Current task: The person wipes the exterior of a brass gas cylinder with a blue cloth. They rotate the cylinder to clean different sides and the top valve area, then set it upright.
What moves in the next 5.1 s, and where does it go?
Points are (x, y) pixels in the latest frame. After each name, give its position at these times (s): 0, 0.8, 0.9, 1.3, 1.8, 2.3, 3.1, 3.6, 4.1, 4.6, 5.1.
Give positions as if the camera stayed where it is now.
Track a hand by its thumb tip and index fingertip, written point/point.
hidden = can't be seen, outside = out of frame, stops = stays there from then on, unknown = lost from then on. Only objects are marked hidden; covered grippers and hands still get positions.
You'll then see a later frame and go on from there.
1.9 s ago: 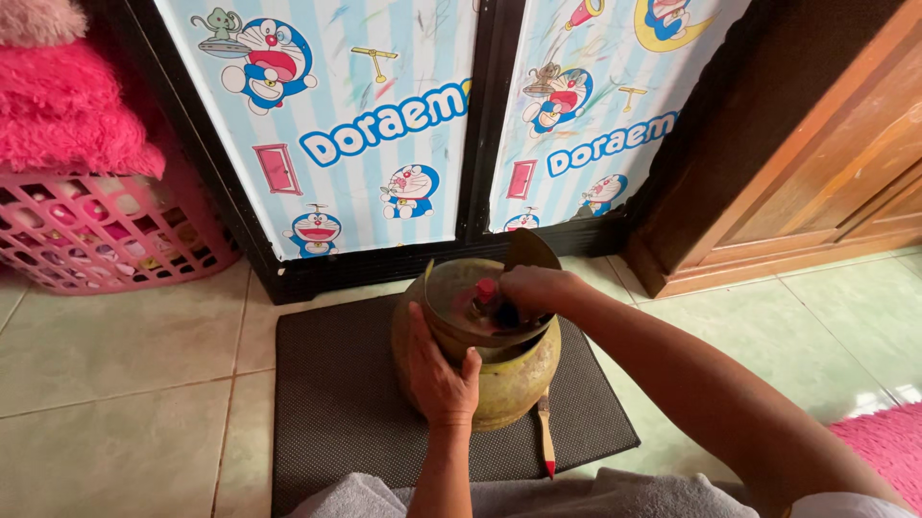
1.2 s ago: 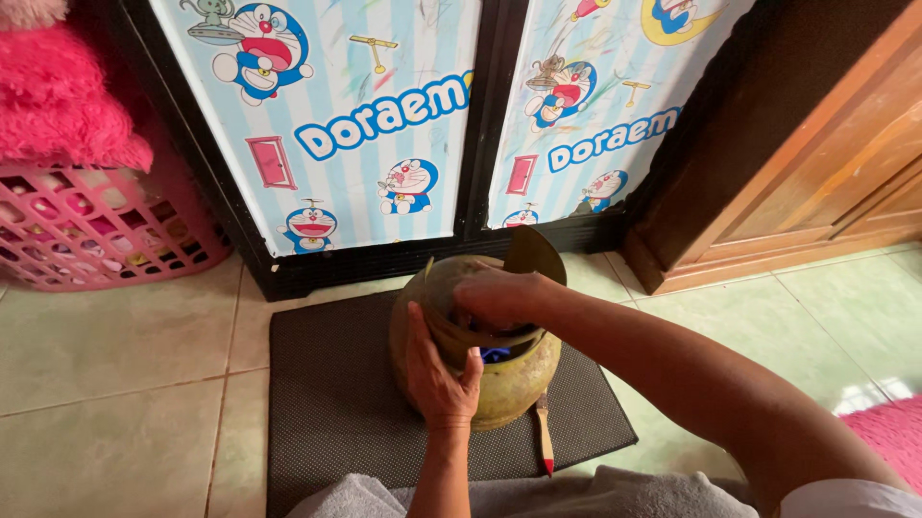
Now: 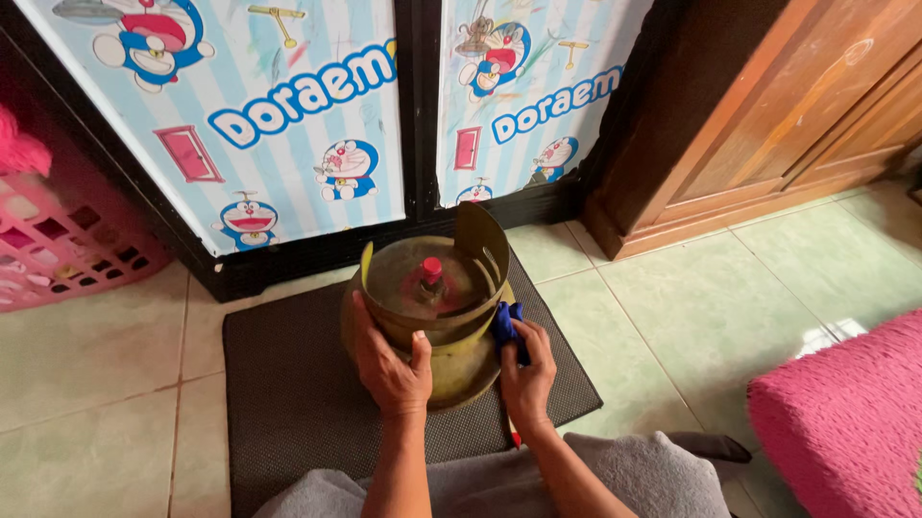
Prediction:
blue cloth: (506, 322) (514, 301) (515, 339) (502, 380) (462, 412) (403, 429) (350, 307) (353, 274) (353, 275) (354, 277) (370, 299)
left hand: (417, 327)/(356, 298) (422, 331)/(357, 301) (422, 332)/(358, 302) (425, 334)/(360, 303) (424, 332)/(359, 300) (395, 413)/(389, 397) (348, 333)/(337, 312) (343, 283)/(351, 266) (346, 271)/(351, 258) (364, 281)/(354, 247) (378, 301)/(362, 259)
right hand: (510, 340)/(512, 316) (517, 306)/(500, 306) (515, 339)/(496, 339) (502, 382)/(492, 366) (477, 405)/(456, 403) (450, 397)/(433, 373) (400, 279)/(410, 284) (396, 277)/(409, 277) (405, 273)/(414, 257) (489, 265)/(480, 219) (495, 278)/(492, 228)

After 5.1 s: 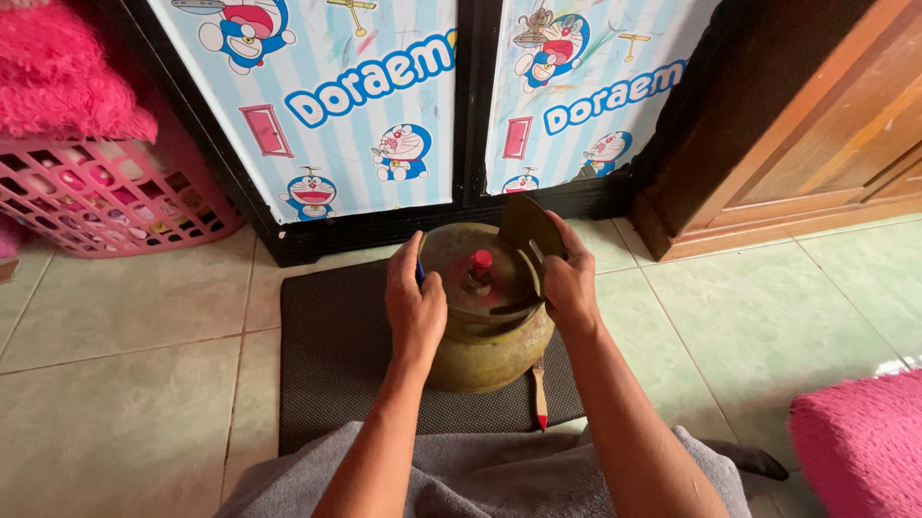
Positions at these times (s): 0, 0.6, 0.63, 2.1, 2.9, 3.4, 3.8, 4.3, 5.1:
olive-green gas cylinder: (474, 307) (452, 320) (449, 320) (437, 301) (462, 319) (485, 317) (507, 308) (515, 307) (517, 313)
blue cloth: (419, 270) (400, 304) (398, 302) (382, 273) (469, 298) (520, 289) (507, 346) (529, 259) (528, 297)
left hand: (427, 274)/(415, 232) (418, 314)/(384, 274) (415, 309)/(382, 271) (411, 290)/(384, 265) (498, 346)/(485, 298) (520, 342)/(529, 292) (497, 367)/(514, 329) (539, 268)/(540, 243) (529, 313)/(532, 285)
right hand: (540, 262)/(542, 213) (517, 259)/(499, 208) (514, 256)/(496, 207) (437, 276)/(454, 295) (519, 331)/(536, 337) (562, 297)/(571, 314) (589, 268)/(595, 294) (613, 280)/(617, 307) (604, 284)/(614, 311)

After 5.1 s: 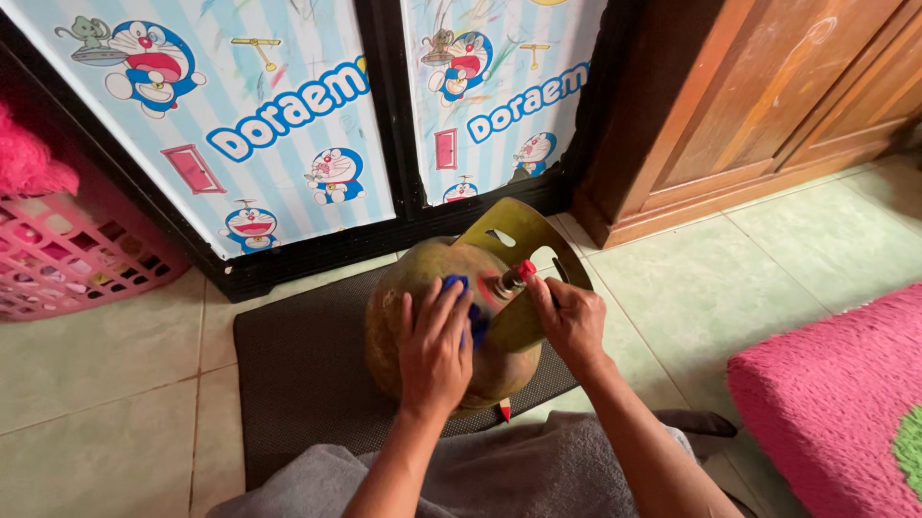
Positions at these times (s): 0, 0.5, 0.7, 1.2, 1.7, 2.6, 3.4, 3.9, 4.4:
olive-green gas cylinder: (458, 319) (449, 333) (446, 329) (444, 341) (446, 337) (443, 340) (436, 336) (410, 335) (387, 330)
blue cloth: (462, 302) (382, 359) (361, 367) (411, 328) (412, 284) (460, 311) (404, 319) (368, 334) (370, 369)
left hand: (465, 318)/(465, 290) (375, 364)/(359, 341) (355, 375)/(350, 363) (415, 340)/(398, 304) (405, 273)/(413, 260) (443, 298)/(459, 277) (393, 311)/(394, 293) (360, 336)/(357, 315) (378, 380)/(360, 355)
right hand: (533, 281)/(547, 305) (517, 283)/(528, 301) (514, 285)/(527, 303) (504, 296)/(523, 315) (493, 297)/(516, 314) (501, 312)/(531, 332) (472, 259)/(493, 280) (404, 230)/(421, 246) (346, 248)/(357, 250)

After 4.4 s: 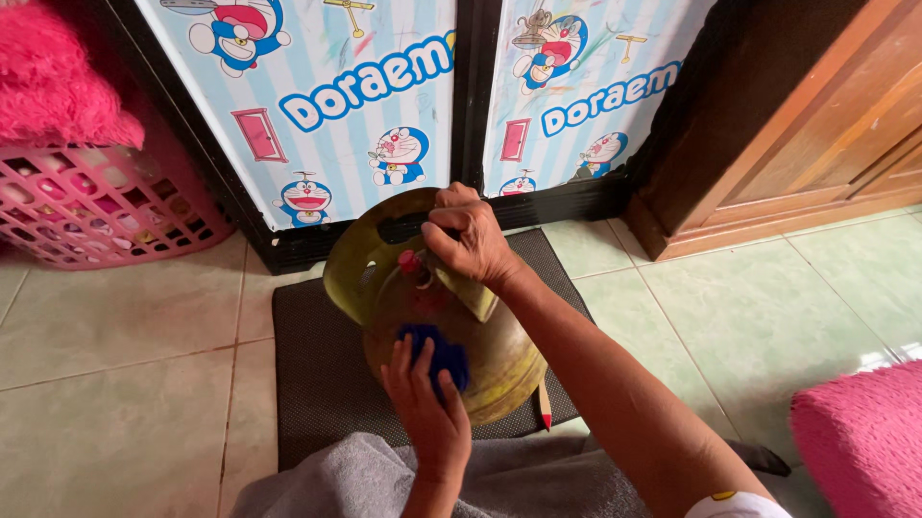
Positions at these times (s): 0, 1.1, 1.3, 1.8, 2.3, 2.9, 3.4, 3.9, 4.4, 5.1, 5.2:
olive-green gas cylinder: (449, 319) (475, 306) (476, 305) (483, 299) stops
blue cloth: (436, 358) (527, 334) (532, 333) (530, 355) (543, 333) (475, 296) (503, 253) (479, 295) (465, 361) (472, 364) (479, 358)
left hand: (443, 370)/(426, 342) (520, 341)/(518, 308) (527, 341)/(527, 313) (513, 342)/(514, 333) (488, 357)/(472, 321) (453, 277)/(452, 251) stops
right hand: (427, 232)/(436, 235) (505, 228)/(469, 188) (508, 224)/(475, 188) (551, 307)/(532, 271) (547, 344)/(544, 321) (491, 335)/(478, 319) (508, 281)/(497, 256) (494, 325)/(478, 303) (446, 403)/(430, 388) (473, 399)/(459, 390) (434, 373)/(427, 364)

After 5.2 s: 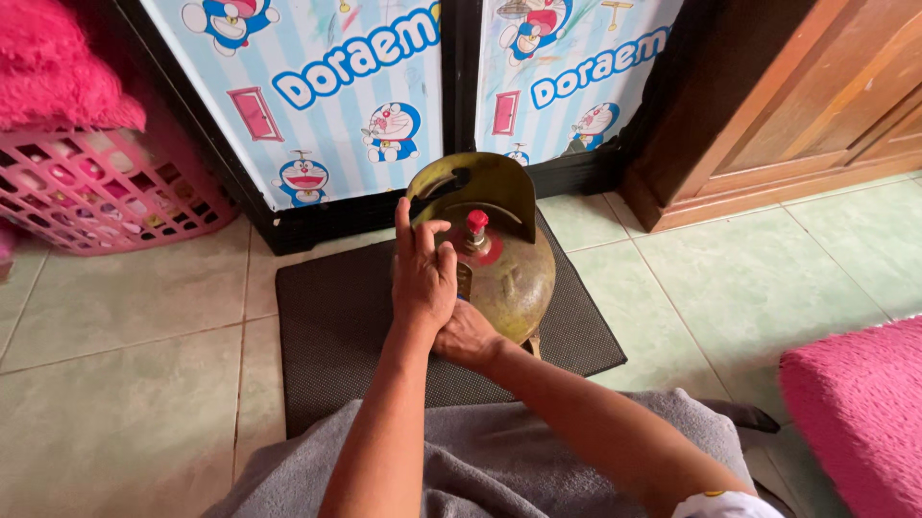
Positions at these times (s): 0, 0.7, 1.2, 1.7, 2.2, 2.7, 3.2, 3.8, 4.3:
blue cloth: (473, 325) (506, 291) (562, 253) (522, 349) (543, 328) (476, 262) (433, 240) (503, 211) (508, 306)
left hand: (443, 244)/(440, 223) (471, 270)/(413, 225) (479, 295)/(416, 265) (477, 296)/(418, 266) (482, 295)/(420, 262) (482, 297)/(420, 263) (483, 297)/(421, 264) (481, 297)/(418, 263) (467, 318)/(416, 281)
right hand: (431, 340)/(424, 332) (523, 316)/(503, 292) (558, 278)/(557, 259) (525, 344)/(512, 338) (542, 340)/(544, 320) (486, 290)/(470, 276) (446, 239)/(440, 240) (504, 246)/(494, 227) (522, 322)/(507, 296)

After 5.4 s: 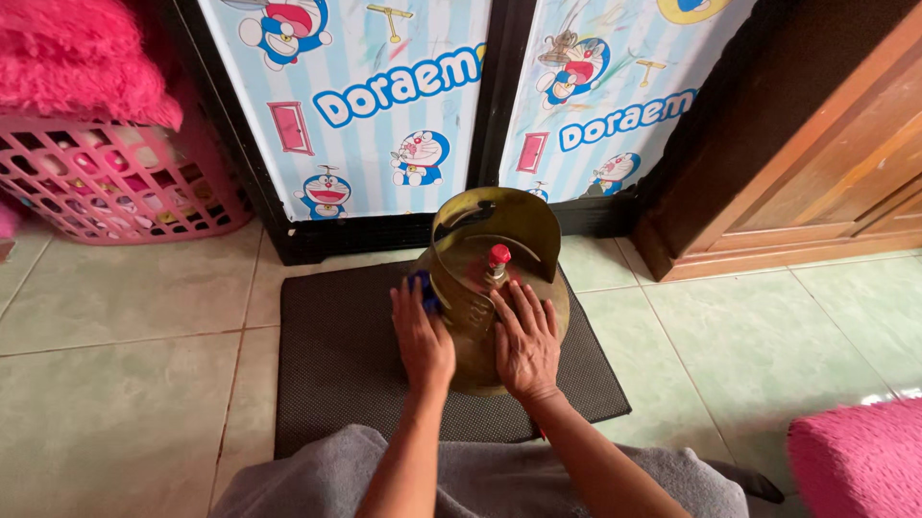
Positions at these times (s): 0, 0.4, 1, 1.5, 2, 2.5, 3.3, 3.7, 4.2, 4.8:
blue cloth: (425, 291) (459, 340) (441, 345) (451, 395) (426, 294) (425, 292) (420, 219) (416, 236) (468, 196) (497, 185)
left hand: (428, 305)/(412, 278) (478, 358)/(448, 329) (463, 367)/(433, 346) (426, 379)/(437, 369) (444, 317)/(420, 290) (445, 317)/(424, 291) (413, 233)/(423, 223) (416, 250)/(428, 245) (460, 205)/(461, 195) (489, 196)/(487, 188)

